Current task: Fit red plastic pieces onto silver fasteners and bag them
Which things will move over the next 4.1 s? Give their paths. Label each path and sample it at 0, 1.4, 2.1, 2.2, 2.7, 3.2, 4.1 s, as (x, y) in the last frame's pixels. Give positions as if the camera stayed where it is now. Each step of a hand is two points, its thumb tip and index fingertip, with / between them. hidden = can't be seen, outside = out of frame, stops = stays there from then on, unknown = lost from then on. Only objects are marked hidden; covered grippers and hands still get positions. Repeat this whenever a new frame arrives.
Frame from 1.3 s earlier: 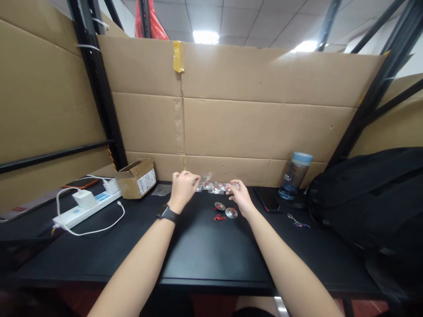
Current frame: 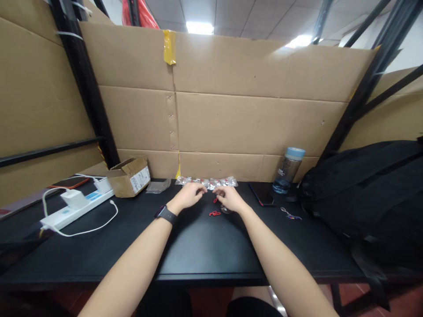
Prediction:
round silver fastener: (217, 198) (213, 191) (236, 182) (238, 186) (239, 189) hidden hidden
round silver fastener: (225, 210) (225, 210) (225, 210) (225, 210) (225, 210) (218, 191) (232, 187)
red plastic piece: hidden (212, 190) (191, 187) (188, 193) (189, 195) (189, 196) (189, 199)
left hand: (203, 193)/(208, 194) (211, 189)/(210, 190) (192, 189)/(191, 191) (185, 192)/(185, 195) (187, 194)/(187, 195) (210, 198)/(212, 197) (187, 192)/(185, 194)
right hand: (217, 198)/(213, 194) (210, 199)/(210, 187) (229, 187)/(230, 178) (233, 192)/(233, 183) (235, 197)/(232, 189) (219, 195)/(219, 195) (228, 192)/(227, 182)

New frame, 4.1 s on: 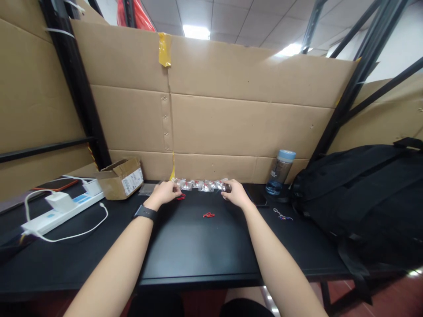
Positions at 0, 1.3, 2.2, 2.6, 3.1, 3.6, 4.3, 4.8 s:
clear plastic bag: (189, 185) (195, 189) (208, 185) (209, 187) (198, 177) (161, 184) (154, 185) (154, 185)
round silver fastener: hidden hidden (212, 198) (214, 200) (214, 200) (214, 200) (212, 185) (206, 189)
left hand: (182, 194)/(180, 196) (191, 181)/(194, 182) (205, 187)/(203, 176) (202, 183)/(201, 177) (196, 181)/(197, 182) (158, 183)/(156, 186) (197, 189)/(198, 190) (206, 192)/(206, 192)
right hand: (223, 194)/(221, 183) (209, 194)/(209, 187) (212, 187)/(212, 188) (213, 185)/(213, 181) (214, 185)/(216, 180) (219, 196)/(218, 189) (211, 188)/(213, 184) (206, 194)/(212, 184)

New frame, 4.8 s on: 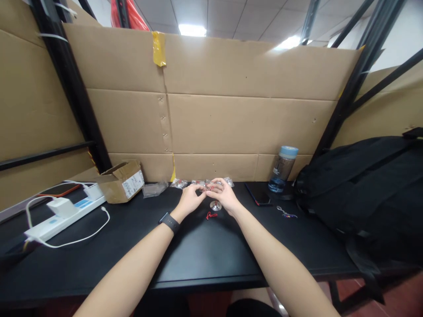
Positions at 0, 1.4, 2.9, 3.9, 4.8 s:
clear plastic bag: (179, 183) (179, 183) (181, 184) (180, 187) (206, 191)
round silver fastener: (215, 205) (208, 191) (229, 192) hidden hidden
red plastic piece: (204, 190) hidden (184, 196) stops
left hand: (207, 192)/(208, 192) (207, 194)/(208, 195) (179, 190)/(185, 184) (177, 188)/(179, 188) (202, 187)/(202, 189)
right hand: (207, 194)/(213, 184) (210, 192)/(211, 193) (227, 198)/(227, 193) (223, 191)/(222, 184) (217, 192)/(215, 192)

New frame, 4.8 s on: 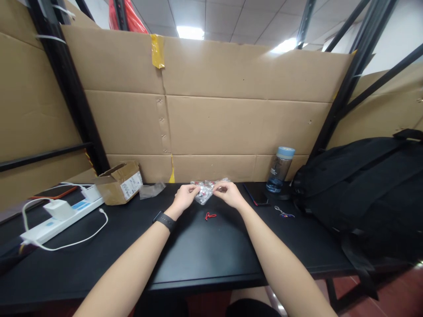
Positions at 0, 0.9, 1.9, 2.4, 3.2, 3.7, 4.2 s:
clear plastic bag: (205, 192) (212, 184) (211, 183) (158, 180) (158, 185) (160, 183) (154, 187)
round silver fastener: hidden (220, 200) (218, 198) (218, 198) (218, 198) (220, 195) (207, 187)
left hand: (201, 188)/(201, 190) (207, 195)/(207, 186) (207, 196)/(212, 194) (153, 176)/(157, 177) (152, 188)/(154, 189) (156, 185)/(162, 184) (209, 193)/(210, 189)
right hand: (215, 193)/(214, 193) (216, 184)/(216, 185) (210, 189)/(216, 182) (214, 188)/(218, 180) (220, 188)/(220, 183) (217, 202)/(217, 193) (208, 193)/(214, 187)

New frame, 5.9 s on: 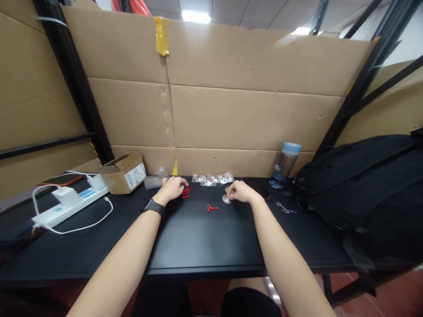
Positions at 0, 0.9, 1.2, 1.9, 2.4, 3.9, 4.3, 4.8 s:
clear plastic bag: (209, 181) (209, 181) (209, 181) (209, 181) (209, 181) (213, 189) (211, 197) (213, 199)
round silver fastener: (227, 198) (212, 187) (229, 183) hidden hidden hidden hidden hidden
left hand: (182, 187)/(188, 187) (207, 190)/(208, 191) (188, 185)/(187, 189) (210, 213)/(204, 209) (211, 210)/(209, 207) (202, 192)/(202, 194) (203, 199)/(205, 197) (207, 201)/(206, 199)
right hand: (228, 200)/(229, 199) (207, 194)/(207, 186) (225, 189)/(224, 183) (218, 210)/(216, 203) (212, 208)/(211, 204) (215, 195)/(211, 188) (212, 202)/(209, 195) (213, 195)/(210, 191)

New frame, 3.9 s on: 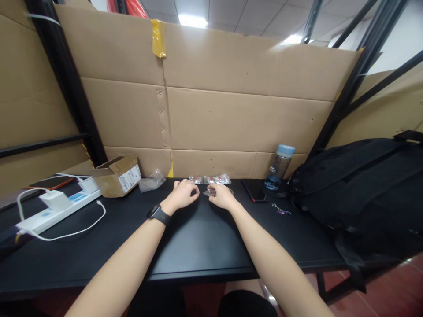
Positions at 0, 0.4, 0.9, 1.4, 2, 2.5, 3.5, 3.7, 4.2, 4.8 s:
clear plastic bag: (209, 191) (207, 199) (210, 201) (211, 199) (216, 184) (207, 181) (206, 189) (203, 192) (207, 185) (156, 179)
left hand: (198, 194)/(198, 196) (200, 201)/(201, 199) (203, 203)/(202, 201) (201, 205)/(205, 203) (201, 205)/(204, 202) (204, 188)/(194, 166) (201, 185)/(199, 174) (200, 184)/(200, 175) (204, 189)/(209, 188) (149, 182)/(152, 180)
right hand: (211, 197)/(208, 190) (208, 204)/(205, 197) (209, 196)/(206, 193) (216, 189)/(213, 187) (223, 175)/(220, 174) (215, 181)/(218, 171) (213, 183)/(215, 184) (209, 189)/(211, 188) (208, 184)/(212, 184) (215, 183)/(215, 181)

